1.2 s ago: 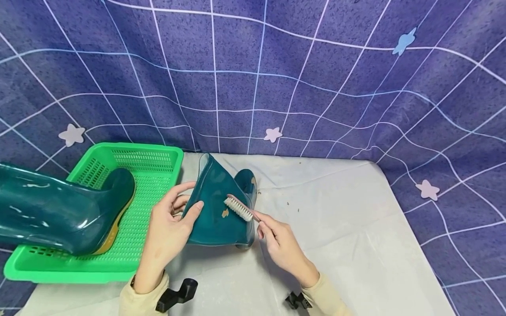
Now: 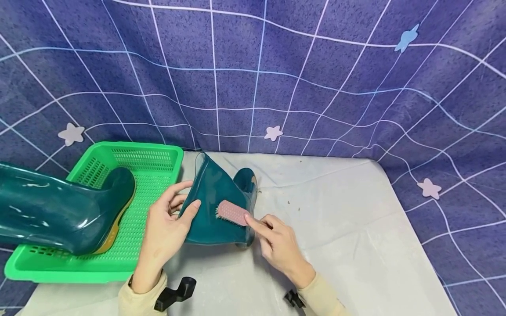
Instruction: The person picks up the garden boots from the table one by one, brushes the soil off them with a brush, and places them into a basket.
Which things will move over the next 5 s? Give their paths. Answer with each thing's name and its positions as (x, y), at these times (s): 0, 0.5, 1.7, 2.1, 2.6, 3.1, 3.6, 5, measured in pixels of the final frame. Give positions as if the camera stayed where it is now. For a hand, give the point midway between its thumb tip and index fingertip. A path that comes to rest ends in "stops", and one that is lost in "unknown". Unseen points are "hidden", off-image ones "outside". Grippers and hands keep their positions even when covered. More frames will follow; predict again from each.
pink cleaning brush: (242, 218) (249, 209) (249, 209) (250, 208) (259, 201) (252, 208) (266, 200) (275, 197)
right hand: (249, 221) (252, 217) (252, 218) (253, 217) (261, 212) (261, 213) (265, 210) (270, 202)

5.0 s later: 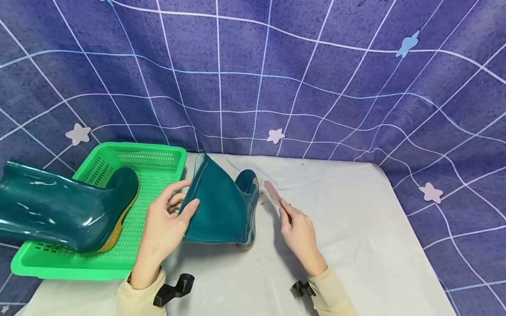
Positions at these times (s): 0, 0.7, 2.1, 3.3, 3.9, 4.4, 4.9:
pink cleaning brush: (277, 198) (267, 183) (266, 189) (262, 189) (257, 188) (261, 187) (267, 186)
left hand: (188, 190) (179, 190) (178, 191) (181, 191) stops
right hand: (271, 204) (263, 190) (263, 195) (259, 194) (259, 194) (262, 196) (264, 194)

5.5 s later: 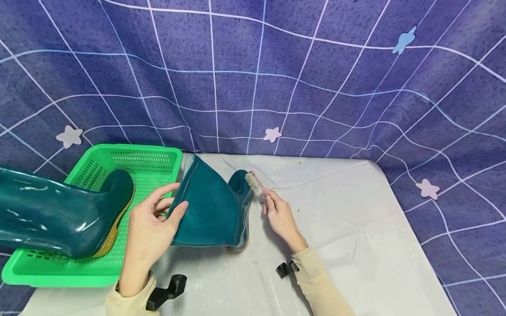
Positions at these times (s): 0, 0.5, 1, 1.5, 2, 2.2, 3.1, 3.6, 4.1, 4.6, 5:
teal rubber garden boot: (214, 209) (215, 208) (216, 209) (215, 208) (215, 208) (216, 208) (215, 207) (217, 208) (219, 209) (226, 207) (229, 207)
pink cleaning brush: (259, 187) (255, 190) (265, 185) (258, 185) (263, 185) (265, 184) (260, 187) (265, 193) (257, 192) (263, 182) (270, 182)
left hand: (179, 192) (180, 192) (180, 192) (180, 192) (180, 192) (180, 192) (180, 192) (182, 192) (188, 193) (208, 199) (205, 199)
right hand: (259, 192) (259, 193) (264, 192) (259, 191) (263, 189) (263, 192) (262, 204) (264, 208) (259, 211) (262, 202) (272, 200)

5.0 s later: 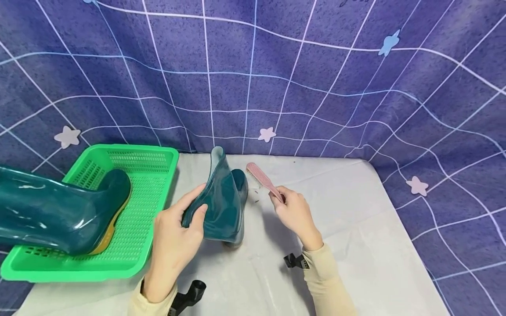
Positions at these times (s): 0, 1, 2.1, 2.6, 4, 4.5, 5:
teal rubber garden boot: (222, 203) (221, 201) (214, 199) (210, 200) (220, 198) stops
pink cleaning brush: (264, 180) (269, 179) (254, 200) (250, 206) (255, 183) (252, 183) (237, 188)
left hand: (199, 194) (179, 180) (189, 188) (215, 199) (193, 187) (197, 185) (193, 190)
right hand: (266, 197) (270, 195) (254, 209) (249, 213) (252, 201) (251, 196) (238, 203)

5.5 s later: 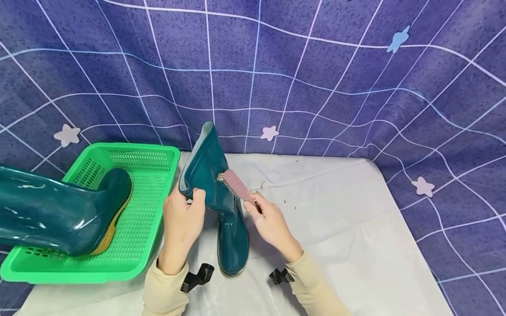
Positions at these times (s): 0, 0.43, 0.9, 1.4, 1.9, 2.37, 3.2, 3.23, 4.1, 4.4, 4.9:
pink cleaning brush: (240, 189) (245, 188) (242, 184) (242, 188) (239, 186) (249, 184) (243, 183) (237, 188) (239, 189) (238, 185) (246, 196)
right hand: (241, 202) (242, 201) (241, 199) (240, 197) (239, 196) (247, 206) (243, 206) (242, 206) (243, 209) (244, 206) (248, 212)

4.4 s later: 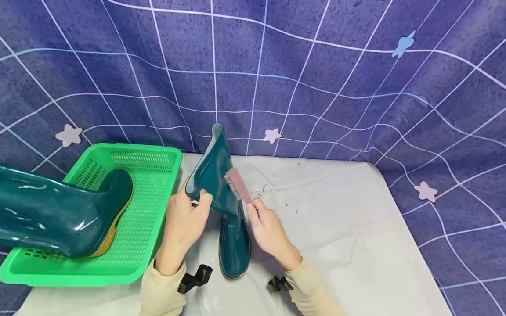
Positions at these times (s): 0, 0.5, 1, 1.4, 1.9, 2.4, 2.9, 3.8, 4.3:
teal rubber garden boot: (224, 199) (224, 200) (224, 200) (226, 200) (236, 204) (236, 204) (240, 200) (231, 182) (214, 178)
pink cleaning brush: (240, 188) (248, 199) (254, 201) (249, 187) (257, 190) (263, 193) (277, 188) (281, 176) (277, 177)
left hand: (196, 196) (199, 196) (201, 194) (210, 185) (218, 181) (222, 158) (233, 157) (204, 164) (197, 181)
right hand: (246, 209) (250, 215) (254, 214) (251, 205) (256, 201) (261, 202) (273, 197) (282, 190) (279, 192)

